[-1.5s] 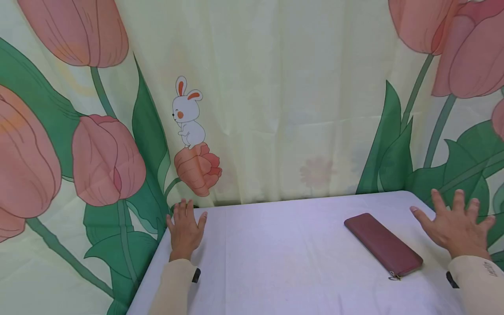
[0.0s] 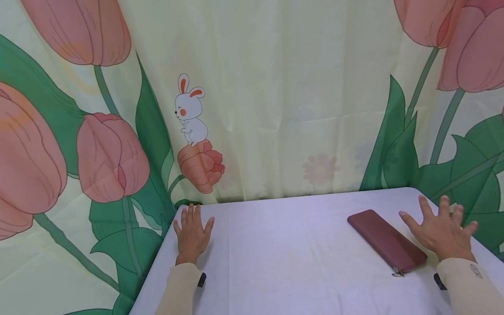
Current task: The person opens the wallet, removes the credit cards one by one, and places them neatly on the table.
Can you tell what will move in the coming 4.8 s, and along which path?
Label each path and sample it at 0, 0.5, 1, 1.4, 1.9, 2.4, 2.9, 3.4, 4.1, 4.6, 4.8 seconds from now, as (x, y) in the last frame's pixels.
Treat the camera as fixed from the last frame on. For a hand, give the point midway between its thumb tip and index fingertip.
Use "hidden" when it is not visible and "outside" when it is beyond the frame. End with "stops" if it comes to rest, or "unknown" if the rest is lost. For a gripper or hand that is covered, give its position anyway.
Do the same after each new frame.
maroon zip wallet: (387, 241) (387, 241) (387, 241) (387, 241) (387, 241) (380, 239) (370, 236) (361, 234) (334, 235) (314, 239) (306, 240)
left hand: (207, 214) (208, 214) (209, 214) (212, 218) (215, 218) (217, 218) (220, 218) (225, 219) (237, 219) (246, 220) (251, 221)
right hand: (419, 205) (413, 207) (396, 209) (382, 219) (374, 225) (369, 227) (359, 225) (350, 223) (321, 230) (302, 238) (294, 241)

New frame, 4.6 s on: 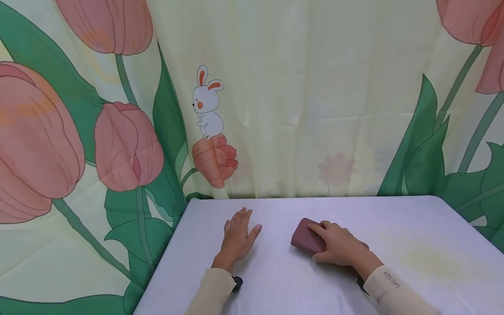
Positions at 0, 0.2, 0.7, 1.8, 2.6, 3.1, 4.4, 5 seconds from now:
maroon zip wallet: (329, 244) (321, 244) (308, 250) (300, 257) (296, 259) (295, 256) (295, 261) (296, 261)
left hand: (258, 219) (263, 220) (275, 224) (280, 238) (276, 242) (274, 242) (271, 248) (272, 249)
right hand: (315, 242) (307, 245) (294, 251) (284, 261) (288, 261) (305, 251) (315, 257) (323, 265)

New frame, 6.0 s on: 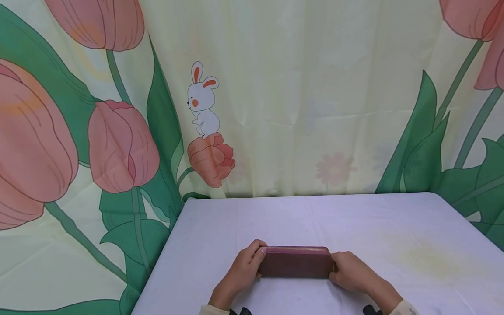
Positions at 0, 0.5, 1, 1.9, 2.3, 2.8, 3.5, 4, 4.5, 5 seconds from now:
right hand: (330, 275) (328, 273) (331, 274) (337, 274) (338, 271) (338, 266) (335, 259) (325, 254) (311, 254) (299, 253)

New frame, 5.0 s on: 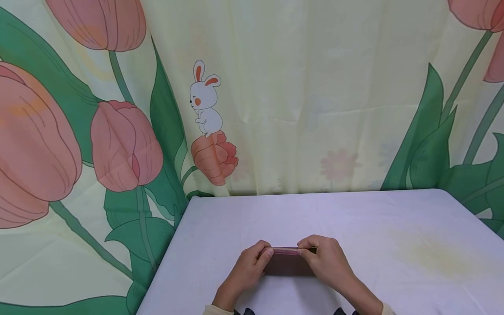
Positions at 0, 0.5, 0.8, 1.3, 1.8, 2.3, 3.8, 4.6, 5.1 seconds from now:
left hand: (277, 253) (276, 253) (277, 254) (277, 253) (278, 252) (275, 245) (261, 251) stops
right hand: (301, 252) (291, 251) (283, 250) (275, 251) (267, 251) (263, 250) (303, 249) (303, 249) (297, 250)

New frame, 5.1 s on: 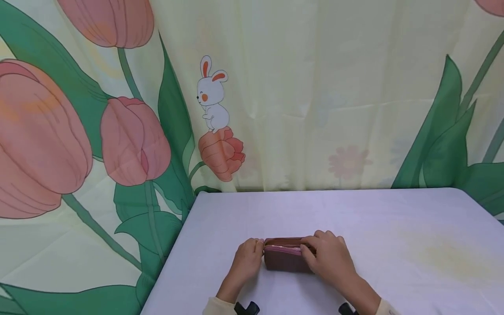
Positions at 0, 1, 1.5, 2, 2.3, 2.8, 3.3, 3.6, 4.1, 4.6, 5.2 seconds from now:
left hand: (265, 249) (267, 247) (267, 247) (268, 251) (267, 251) (268, 252) (266, 258) (265, 261) (266, 262) (275, 237) (281, 241)
right hand: (302, 248) (273, 256) (275, 257) (274, 255) (273, 257) (274, 258) (273, 258) (274, 259) (282, 258) (294, 258) (310, 252)

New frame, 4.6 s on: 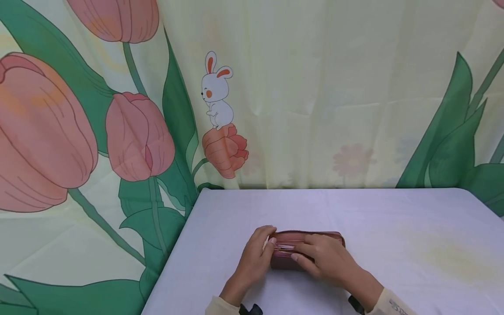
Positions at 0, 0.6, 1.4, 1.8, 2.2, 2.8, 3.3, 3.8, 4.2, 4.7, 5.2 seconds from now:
red credit card: hidden hidden hidden hidden hidden (303, 269) (303, 263) (303, 257) (312, 258) (333, 233) (355, 212)
left hand: (279, 235) (284, 239) (289, 248) (290, 250) stops
right hand: (298, 256) (313, 251) (317, 257) (320, 261) (315, 279) (317, 277) (316, 271) (319, 264) (324, 256) (351, 232) (376, 211)

